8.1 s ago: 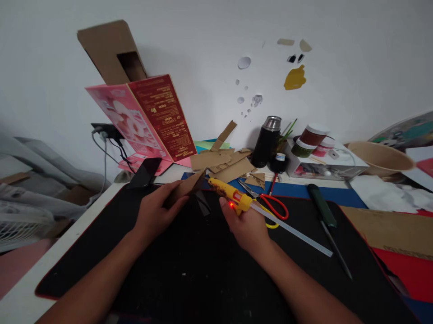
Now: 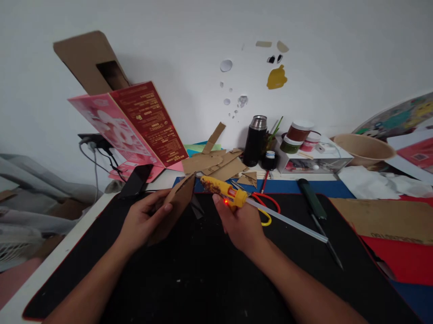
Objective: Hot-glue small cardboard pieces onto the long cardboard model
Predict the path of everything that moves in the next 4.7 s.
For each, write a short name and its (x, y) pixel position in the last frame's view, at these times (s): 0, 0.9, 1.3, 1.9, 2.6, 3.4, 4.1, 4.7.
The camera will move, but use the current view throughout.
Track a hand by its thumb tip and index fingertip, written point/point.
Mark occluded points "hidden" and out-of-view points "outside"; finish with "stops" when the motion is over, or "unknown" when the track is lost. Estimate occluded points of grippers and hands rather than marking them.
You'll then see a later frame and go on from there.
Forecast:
right hand: (214, 195)/(210, 207) (215, 194)/(212, 208) (215, 195)/(212, 205) (215, 194)/(211, 207) (214, 196)/(217, 218) (215, 195)/(213, 213) (214, 195)/(210, 205) (214, 194)/(210, 202)

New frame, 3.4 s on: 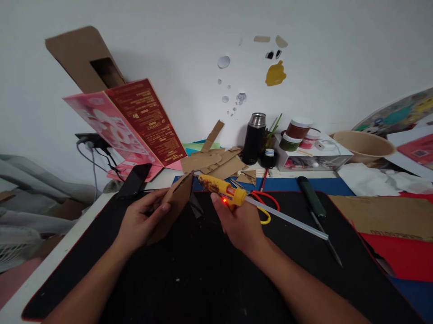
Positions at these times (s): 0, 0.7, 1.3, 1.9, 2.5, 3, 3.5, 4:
right hand: (213, 193)/(211, 212) (212, 194)/(208, 204) (212, 193)/(208, 201) (213, 193)/(208, 200) (214, 192)/(209, 198) (213, 193)/(212, 208) (212, 195)/(208, 209) unknown

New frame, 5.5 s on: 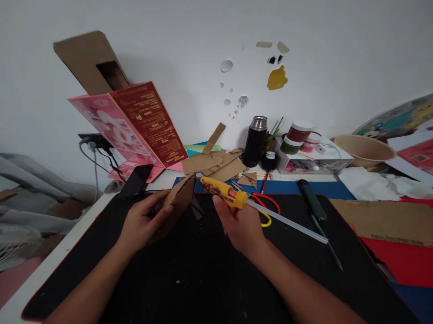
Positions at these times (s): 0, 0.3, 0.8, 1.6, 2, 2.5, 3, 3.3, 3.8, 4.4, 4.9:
long cardboard model: (174, 204) (173, 205) (172, 205) (171, 204) (170, 204) (168, 203) (161, 208) (162, 215) (166, 217) stops
yellow hot glue gun: (225, 193) (225, 193) (222, 195) (221, 198) (219, 198) (217, 200) (221, 196) (225, 194) (222, 192) (219, 195) (215, 200)
left hand: (174, 204)/(174, 193) (173, 204)/(174, 193) (171, 201)/(172, 191) (170, 200)/(170, 190) (169, 199)/(169, 189) (167, 198)/(167, 188) (158, 191)/(167, 191) (163, 193)/(174, 195) (172, 195)/(182, 199) stops
right hand: (215, 195)/(211, 208) (214, 196)/(212, 212) (212, 199)/(209, 208) (209, 200)/(205, 209) (209, 201)/(205, 211) (205, 204)/(204, 217) (210, 200)/(206, 211) (213, 193)/(210, 207) (218, 188)/(205, 206) (221, 187)/(212, 219) (222, 188)/(212, 222)

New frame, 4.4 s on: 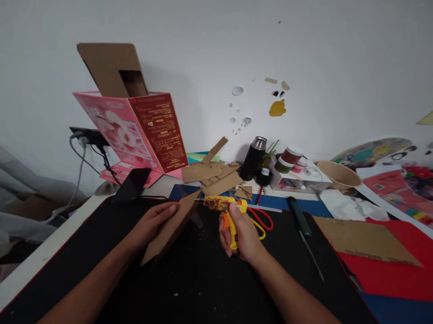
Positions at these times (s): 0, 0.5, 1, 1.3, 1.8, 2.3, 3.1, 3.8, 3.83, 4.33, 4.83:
long cardboard model: (170, 227) (172, 227) (172, 231) (192, 246) (199, 250) (211, 261) (175, 223) (167, 216) (167, 216) (169, 213) (170, 212)
yellow hot glue gun: (227, 208) (221, 212) (232, 201) (230, 201) (225, 204) (229, 203) (240, 197) (227, 211) (227, 211) (223, 213) (221, 214)
left hand: (181, 205)/(185, 207) (181, 206)/(186, 208) (176, 212)/(183, 213) (194, 242)/(197, 235) (201, 253)/(207, 239) (211, 269)/(218, 253) (174, 207)/(178, 209) (175, 206)/(174, 204) (175, 206)/(175, 205) (176, 209)/(175, 203) (176, 211)/(176, 203)
right hand: (230, 201)/(218, 231) (230, 201)/(216, 233) (240, 194)/(219, 212) (238, 194)/(214, 208) (234, 197)/(207, 210) (238, 196)/(213, 209) (241, 190)/(224, 201) (220, 211)/(214, 228) (221, 211)/(214, 228) (216, 214)/(215, 233) (212, 216)/(207, 229)

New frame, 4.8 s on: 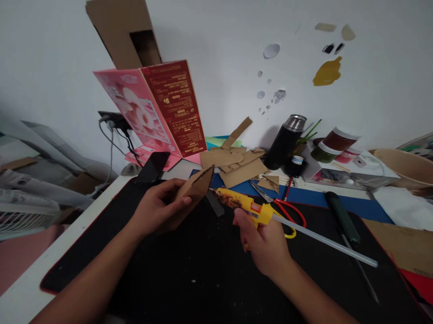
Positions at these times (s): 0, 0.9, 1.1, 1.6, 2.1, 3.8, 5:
yellow hot glue gun: (245, 206) (246, 206) (246, 206) (247, 205) (246, 205) (250, 202) (253, 200)
right hand: (234, 208)/(228, 221) (234, 208)/(225, 217) (236, 208)/(227, 218) (237, 207)/(229, 220) (235, 208)/(226, 216) (239, 204)/(231, 214) (243, 201)/(231, 202)

